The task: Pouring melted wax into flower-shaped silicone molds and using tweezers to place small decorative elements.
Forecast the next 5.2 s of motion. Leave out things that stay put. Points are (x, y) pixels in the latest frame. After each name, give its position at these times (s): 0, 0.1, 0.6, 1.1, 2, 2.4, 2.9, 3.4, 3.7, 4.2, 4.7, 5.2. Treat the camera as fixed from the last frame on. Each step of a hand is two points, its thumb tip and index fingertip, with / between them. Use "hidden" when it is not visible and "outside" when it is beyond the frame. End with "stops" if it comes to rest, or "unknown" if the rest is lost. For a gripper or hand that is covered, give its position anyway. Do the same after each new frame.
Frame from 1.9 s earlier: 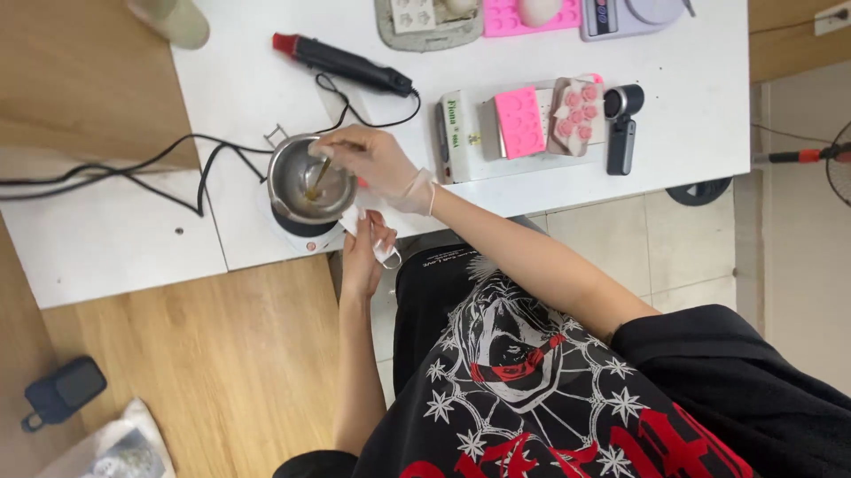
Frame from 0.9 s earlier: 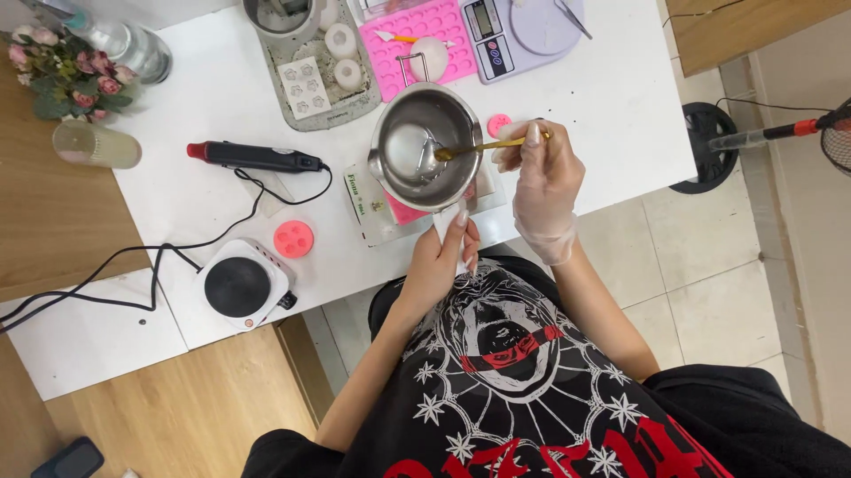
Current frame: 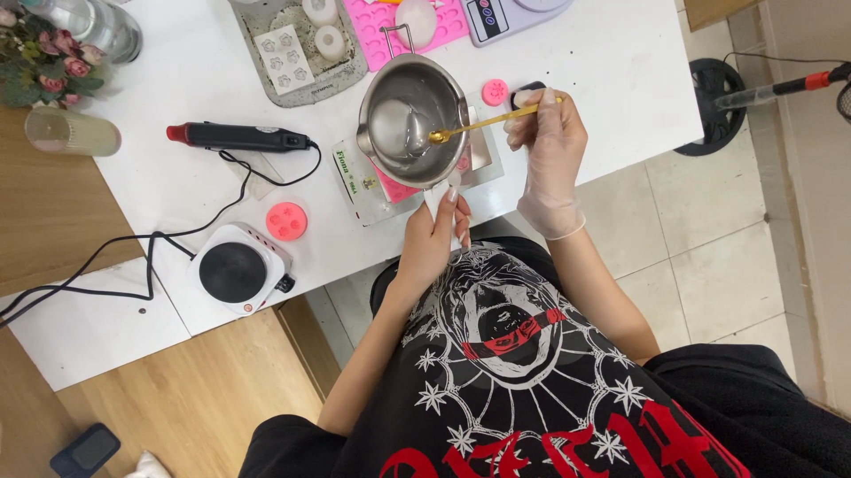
steel melting pot with white handle: (414, 121) (407, 120) (380, 122) (378, 125) (368, 126) stops
small gold spoon: (489, 121) (498, 119) (528, 138) (523, 135) (509, 138) stops
left hand: (451, 191)/(466, 217) (443, 187)/(459, 214) (419, 184)/(435, 211) stops
right hand: (553, 90)/(526, 103) (562, 94)/(535, 105) (585, 122)/(562, 130) (579, 117)/(556, 125) (561, 117)/(547, 127) (556, 121)/(543, 128) (548, 122)/(542, 130) (547, 121)/(540, 131) (553, 117)/(542, 130) (560, 113)/(544, 128) (564, 109)/(547, 125) (563, 106)/(544, 123)

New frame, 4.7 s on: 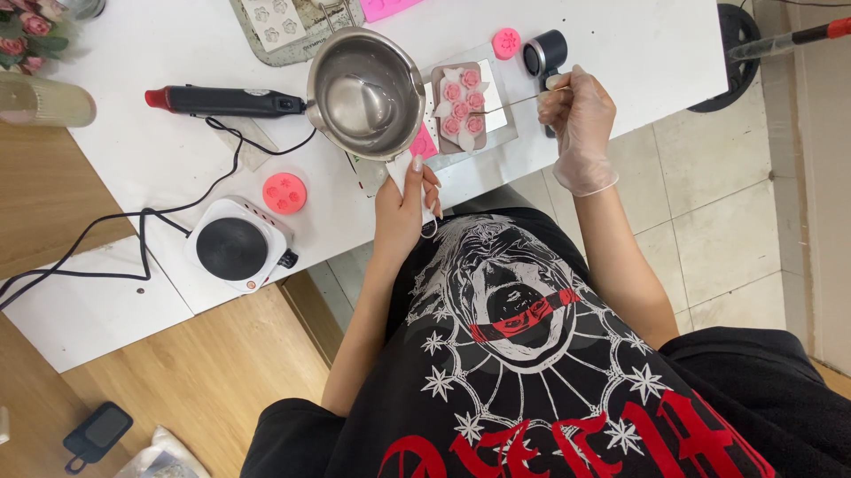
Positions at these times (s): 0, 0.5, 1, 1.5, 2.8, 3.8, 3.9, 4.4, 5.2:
steel melting pot with white handle: (366, 94) (366, 95) (368, 96) (373, 102) (231, 270) (210, 255) stops
small gold spoon: (517, 101) (518, 101) (518, 99) (469, 85) (233, 246) stops
left hand: (415, 158)/(433, 186) (417, 160)/(434, 187) (417, 160)/(434, 187) (423, 169)/(439, 194) (292, 282)/(306, 280) (272, 367)/(263, 387) (265, 378)/(253, 392) (275, 315)/(253, 330) (299, 307)/(271, 313)
right hand: (581, 68)/(561, 87) (580, 65)/(558, 85) (582, 64)/(556, 84) (552, 50)/(522, 72) outside outside outside outside outside

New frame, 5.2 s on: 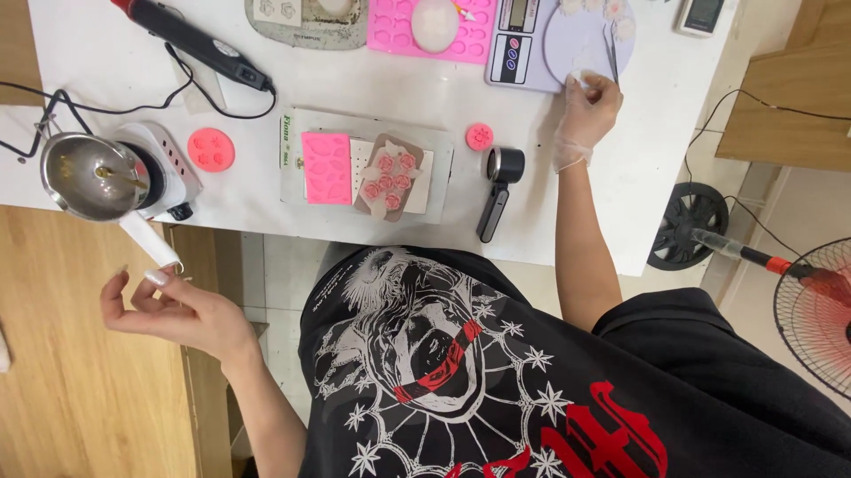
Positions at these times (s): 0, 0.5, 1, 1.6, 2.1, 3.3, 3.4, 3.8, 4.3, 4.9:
small white wax leaf: hidden hidden hidden (557, 77) (440, 182) (435, 185) (433, 185) stops
left hand: (165, 284)/(127, 280) (163, 270)/(138, 275) (172, 263)/(144, 265) (209, 236)/(176, 233) (354, 204)/(332, 174) (403, 213)/(372, 163) stops
right hand: (568, 80)/(583, 77) (577, 77)/(594, 80) (576, 87)/(585, 83) (560, 89)/(557, 79) (456, 182)/(450, 176) (448, 190)/(444, 194) (442, 190)/(438, 192) (436, 189)/(432, 189) stops

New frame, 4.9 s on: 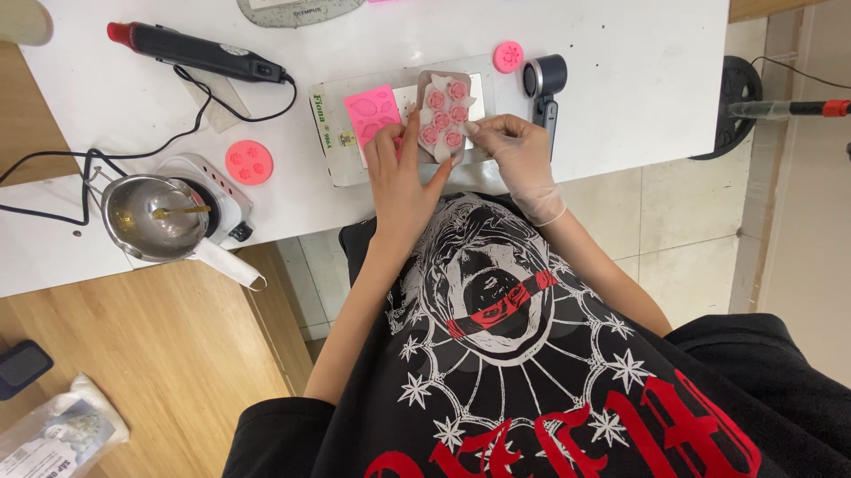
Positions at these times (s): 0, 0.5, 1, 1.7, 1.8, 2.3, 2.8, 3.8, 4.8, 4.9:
small white wax leaf: (467, 126) (466, 124) (472, 122) (480, 118) (478, 118) (469, 127) (611, 13) hidden hidden hidden
left hand: (455, 160)/(412, 110) (456, 158)/(410, 111) (456, 158)/(408, 111) (455, 158)/(403, 110) (455, 159)/(404, 111) (457, 158)/(405, 110) (449, 177)/(404, 126) (456, 169)/(409, 122) (450, 164)/(408, 116) (452, 162)/(408, 116)
right hand: (471, 128)/(474, 133) (470, 126)/(471, 135) (481, 119)/(473, 138) (490, 116)/(478, 133) (490, 118)/(477, 134) (480, 126)/(476, 128) (609, 9)/(604, 24) outside outside outside

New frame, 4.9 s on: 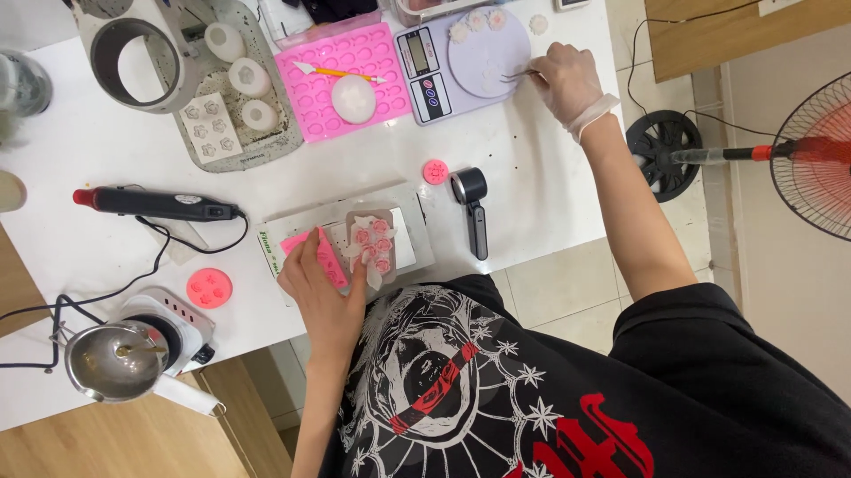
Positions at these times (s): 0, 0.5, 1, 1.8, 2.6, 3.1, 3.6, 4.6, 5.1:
metal tweezers: (523, 74) (516, 58) (515, 56) (516, 55) (516, 57) (516, 56) (514, 57) (407, 222) (392, 233)
left hand: (362, 262)/(314, 231) (362, 263)/(315, 234) (360, 264)/(314, 235) (358, 263)/(315, 234) (362, 263)/(316, 236) (360, 264)/(316, 235) (362, 263)/(316, 234) (377, 259)/(351, 227) (376, 256)/(365, 234)
right hand: (533, 74)/(534, 69) (532, 56)/(528, 55) (531, 50)/(530, 50) (534, 53)/(532, 49) (532, 55)/(533, 52) (532, 57)/(535, 54) (527, 56)/(532, 54) (425, 225)/(415, 217) (412, 242)/(394, 229)

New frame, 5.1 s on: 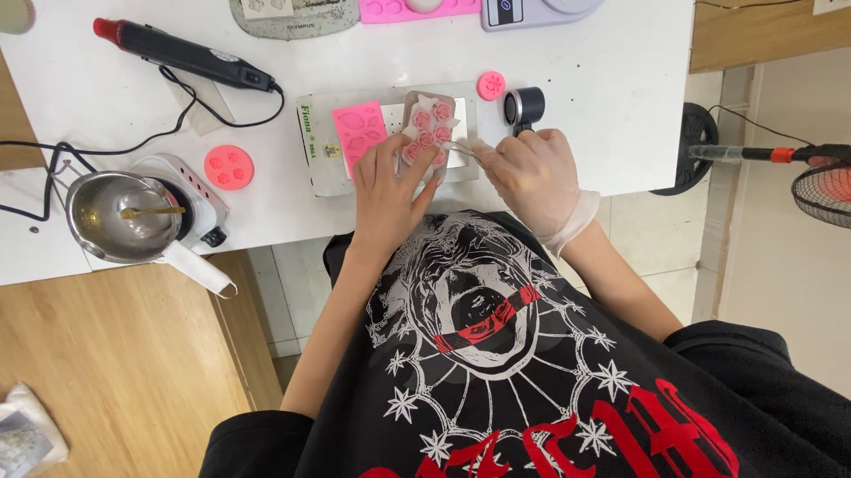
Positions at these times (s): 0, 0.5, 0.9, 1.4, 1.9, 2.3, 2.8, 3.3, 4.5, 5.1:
metal tweezers: (468, 150) (459, 152) (457, 153) (477, 152) (475, 154) (474, 148) (471, 147) (468, 146) (474, 133) (471, 130)
left hand: (436, 178)/(433, 149) (433, 177)/(430, 147) (435, 176)/(436, 148) (436, 177)/(434, 151) (437, 176)/(432, 145) (436, 176)/(430, 144) (436, 176)/(430, 142) (438, 175)/(433, 146) (438, 172)/(405, 119) (433, 175)/(415, 123)
right hand: (486, 164)/(472, 145) (480, 172)/(460, 144) (479, 171)/(459, 145) (488, 163)/(485, 151) (489, 162)/(484, 150) (487, 149)/(483, 138) (485, 152)/(481, 144) (484, 154)/(479, 144) (487, 123)/(484, 121) (484, 121)/(481, 118)

